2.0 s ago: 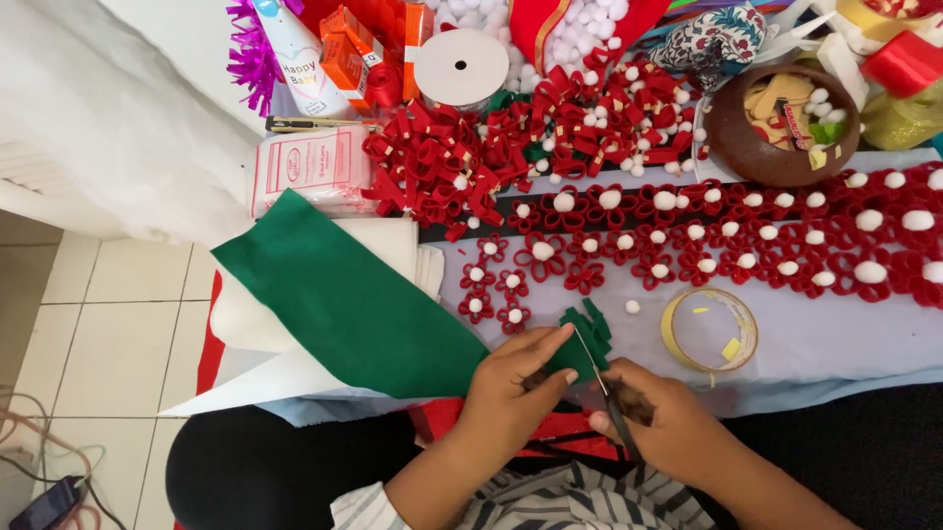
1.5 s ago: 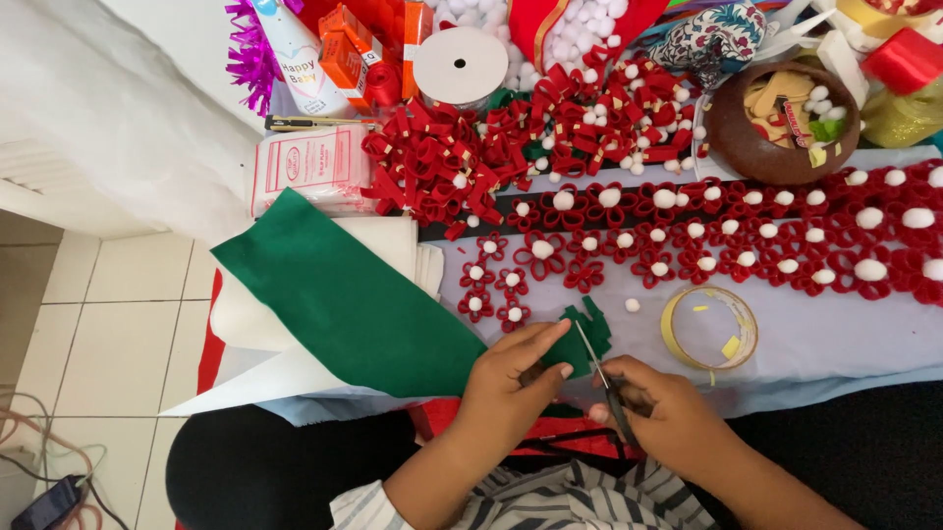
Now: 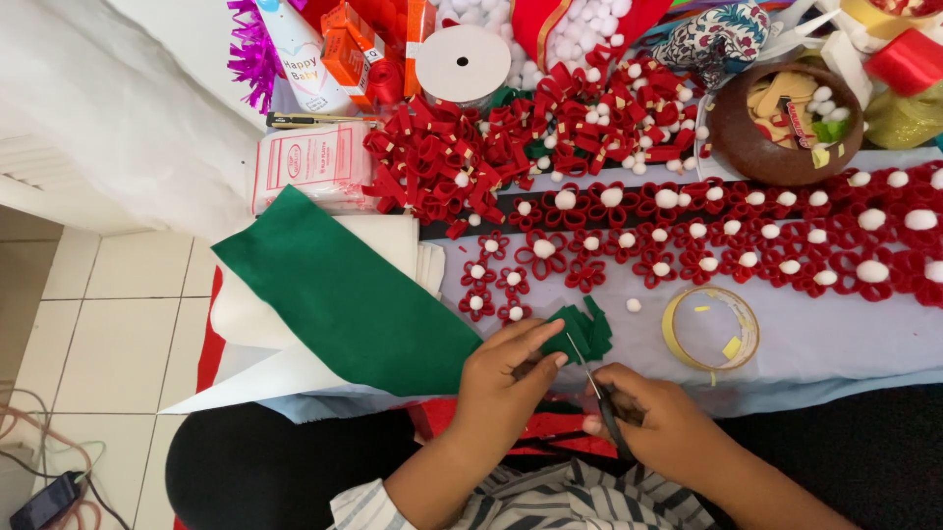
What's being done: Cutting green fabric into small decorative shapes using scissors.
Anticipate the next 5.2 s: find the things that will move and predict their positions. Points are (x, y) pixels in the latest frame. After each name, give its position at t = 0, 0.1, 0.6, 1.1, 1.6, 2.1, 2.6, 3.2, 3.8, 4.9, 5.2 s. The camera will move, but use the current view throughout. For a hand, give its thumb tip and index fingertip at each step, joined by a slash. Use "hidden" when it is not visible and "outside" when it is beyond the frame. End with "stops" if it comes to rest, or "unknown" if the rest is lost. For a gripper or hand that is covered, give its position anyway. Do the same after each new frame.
small green felt strip: (558, 339) (558, 339) (568, 350) (566, 343) (556, 337) (564, 342) (564, 341) (564, 337) (574, 350) (557, 332) (562, 337)

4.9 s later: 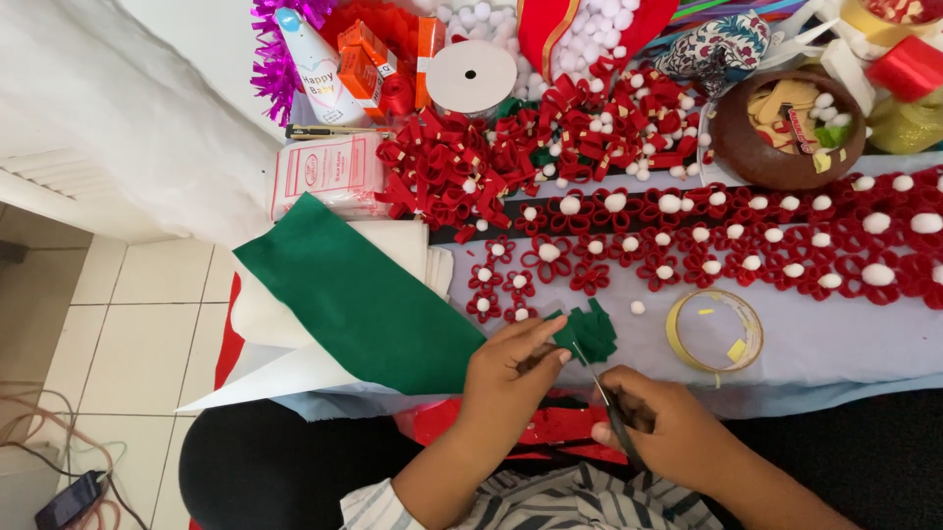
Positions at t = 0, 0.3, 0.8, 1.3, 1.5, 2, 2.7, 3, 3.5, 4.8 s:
black-handled scissors: (607, 403) (603, 405) (604, 405) (604, 406) (604, 404) (602, 402) (601, 405) (599, 402) (680, 349) (666, 363)
small green felt strip: (563, 336) (568, 340) (571, 344) (571, 344) (570, 344) (566, 345) (574, 359) (577, 364) hidden hidden
left hand: (562, 355)/(563, 317) (567, 361)/(569, 320) (572, 364)/(570, 321) (572, 365)/(573, 320) (572, 365)/(573, 319) (552, 343)/(559, 323) (559, 350)/(544, 306) (563, 351)/(545, 306) (568, 386)/(599, 366) (582, 329)/(588, 322)
right hand: (588, 429)/(599, 412) (584, 429)/(589, 408) (584, 428)/(592, 412) (586, 427)/(591, 413) (584, 425)/(589, 414) (585, 431)/(587, 409) (584, 429)/(589, 413) (581, 426)/(587, 410) (653, 374)/(656, 348) (634, 385)/(643, 350)

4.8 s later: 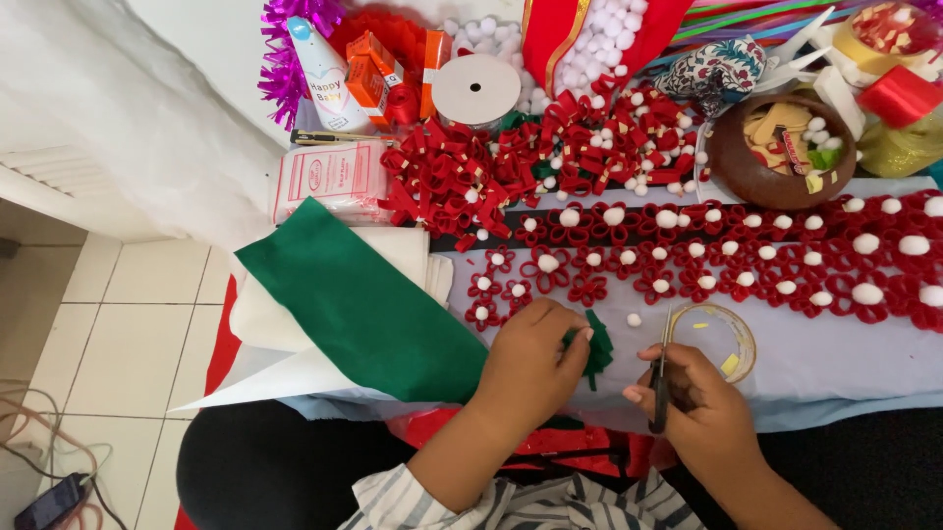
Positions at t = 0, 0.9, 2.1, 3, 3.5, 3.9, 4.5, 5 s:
black-handled scissors: (662, 371) (668, 368) (661, 378) (648, 389) (670, 398) (659, 430) (645, 435) (635, 406)
large green felt sheet: (359, 308) (359, 308) (359, 308) (361, 353) (552, 391) (555, 379) (556, 379) (483, 354)
left hand: (581, 335)/(586, 328) (581, 365)/(584, 358) (364, 283)/(339, 246) (276, 318)/(270, 268) (532, 414)/(550, 340) (523, 402)/(534, 325) (528, 408)/(538, 330) (456, 377)/(460, 300)
right hand: (630, 392)/(639, 358) (638, 393)/(645, 358) (633, 401)/(640, 366) (619, 410)/(625, 379) (668, 439)/(633, 386) (656, 472)/(636, 414) (637, 476)/(625, 447) (621, 437)/(616, 394)

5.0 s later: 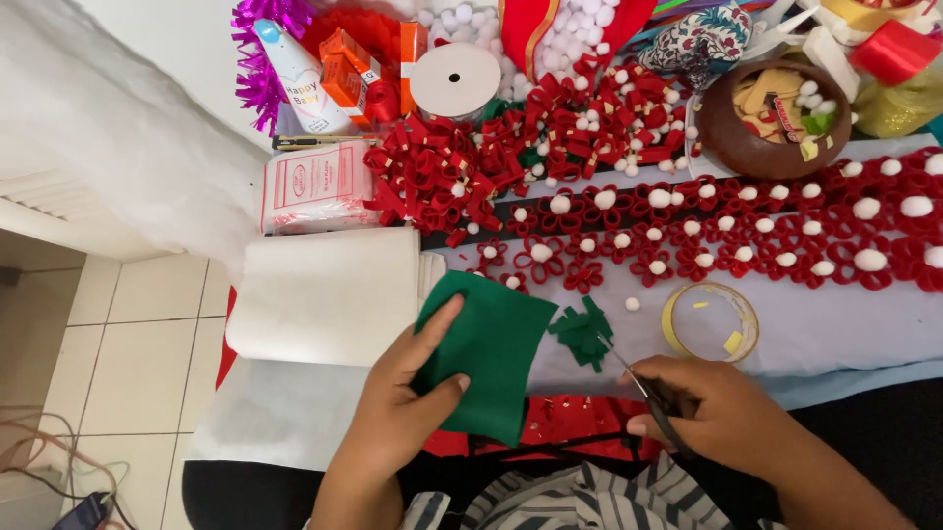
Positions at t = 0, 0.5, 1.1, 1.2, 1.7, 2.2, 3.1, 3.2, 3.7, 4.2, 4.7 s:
black-handled scissors: (645, 395) (673, 360) (664, 370) (662, 369) (649, 408) (651, 408) (657, 431) stops
large green felt sheet: (486, 353) (552, 352) (545, 348) (545, 349) (546, 350) (546, 349) (565, 377) stops
left hand: (460, 379)/(457, 301) (535, 372)/(533, 298) (535, 370)/(523, 296) (534, 372)/(523, 296) (534, 375)/(524, 298) (525, 383)/(519, 297) (531, 403)/(538, 319) (530, 403)/(537, 319) (530, 403)/(537, 319) (528, 393)/(530, 321) (524, 393)/(528, 319)
right hand: (633, 428)/(625, 384) (652, 387)/(649, 353) (646, 396)/(643, 366) (645, 397)/(643, 367) (637, 434)/(643, 430) (644, 446)/(618, 413) (657, 475)/(619, 431) (657, 474)/(616, 424) (651, 480)/(628, 435) (656, 475)/(630, 434) (658, 471)/(626, 430)

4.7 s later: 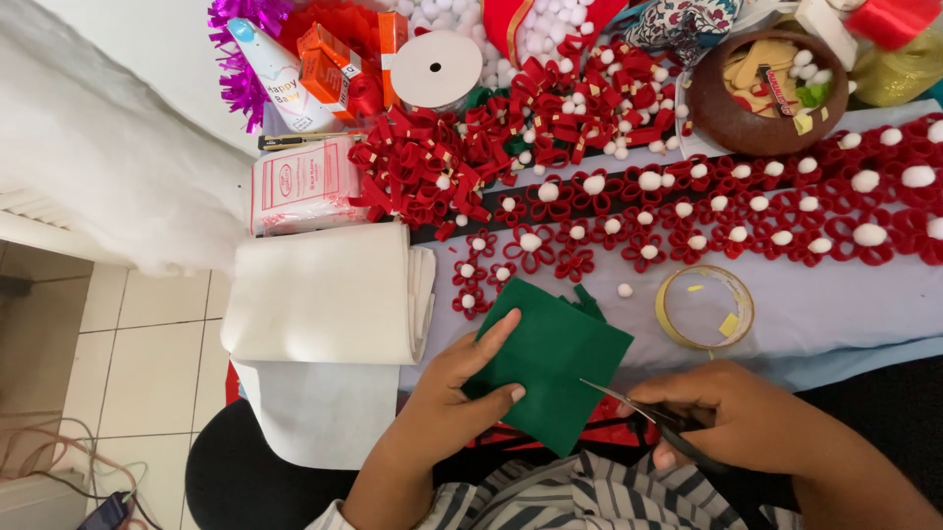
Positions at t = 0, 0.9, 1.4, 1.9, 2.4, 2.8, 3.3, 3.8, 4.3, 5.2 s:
black-handled scissors: (648, 415) (641, 409) (642, 409) (636, 405) (637, 406) (633, 404) (622, 415) (628, 419) (620, 424) (658, 431)
large green felt sheet: (553, 364) (564, 369) (560, 370) (573, 379) (572, 387) (582, 394) (575, 406) (582, 414) (600, 438) (584, 452)
left hand: (514, 387)/(514, 312) (530, 398)/(535, 321) (532, 398)/(539, 321) (550, 411)/(559, 331) (555, 412)/(566, 333) (569, 423)/(582, 345) (549, 400)/(576, 351) (550, 402)/(572, 351) (574, 426)/(596, 364) (544, 431)/(564, 351)
right hand: (651, 460)/(620, 420) (641, 459)/(608, 416) (645, 458)/(626, 421) (632, 452)/(615, 421) (633, 453)/(615, 415) (629, 449)/(611, 414) (626, 459)/(600, 416) (631, 464)/(617, 431) (620, 464)/(597, 430) (670, 474)/(637, 441)

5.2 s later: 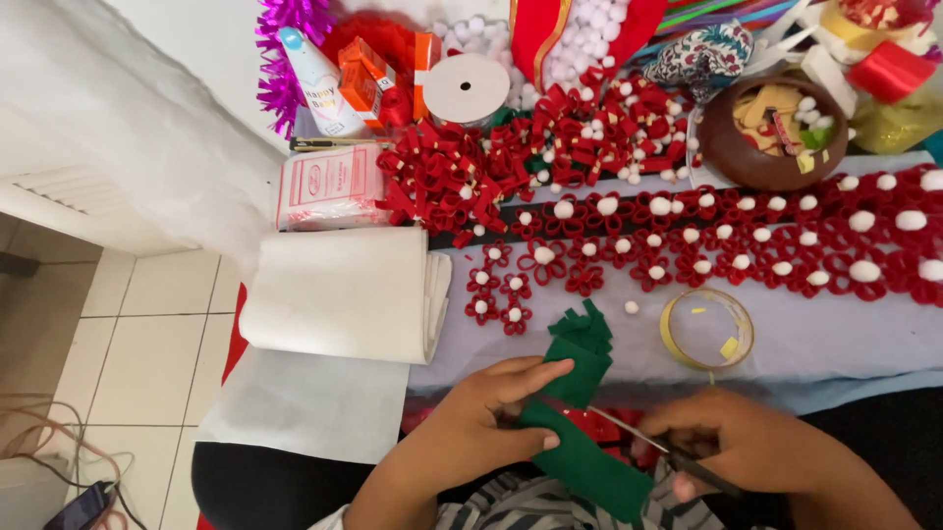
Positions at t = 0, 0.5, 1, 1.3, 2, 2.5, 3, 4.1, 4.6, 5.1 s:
black-handled scissors: (660, 446) (711, 385) (674, 353) (689, 262) (687, 298) (679, 361) (662, 378) (652, 377) (651, 376) (646, 388)
large green felt sheet: (586, 464) (297, 405) (351, 384) (332, 351) stops
rectangular green felt piece: (576, 374) (172, 225) (373, 206) (573, 359) (599, 361) (570, 353) (569, 370) (575, 389) (573, 392) (586, 411)
left hand: (551, 437)/(574, 362) (145, 337)/(87, 218) (369, 219)/(360, 206) (584, 325)/(590, 265) (604, 388)/(611, 383) (578, 332)/(586, 353) (593, 349)/(598, 365) (595, 355)/(609, 372) (592, 359)/(613, 372) (611, 386)/(634, 388)
right hand: (671, 488)/(639, 455) (723, 422)/(675, 391) (648, 393)/(647, 344) (615, 321)/(639, 254) (634, 325)/(659, 283) (667, 403)/(666, 357) (656, 421)/(645, 381) (655, 424)/(639, 392) (662, 415)/(633, 394) (651, 436)/(649, 415)

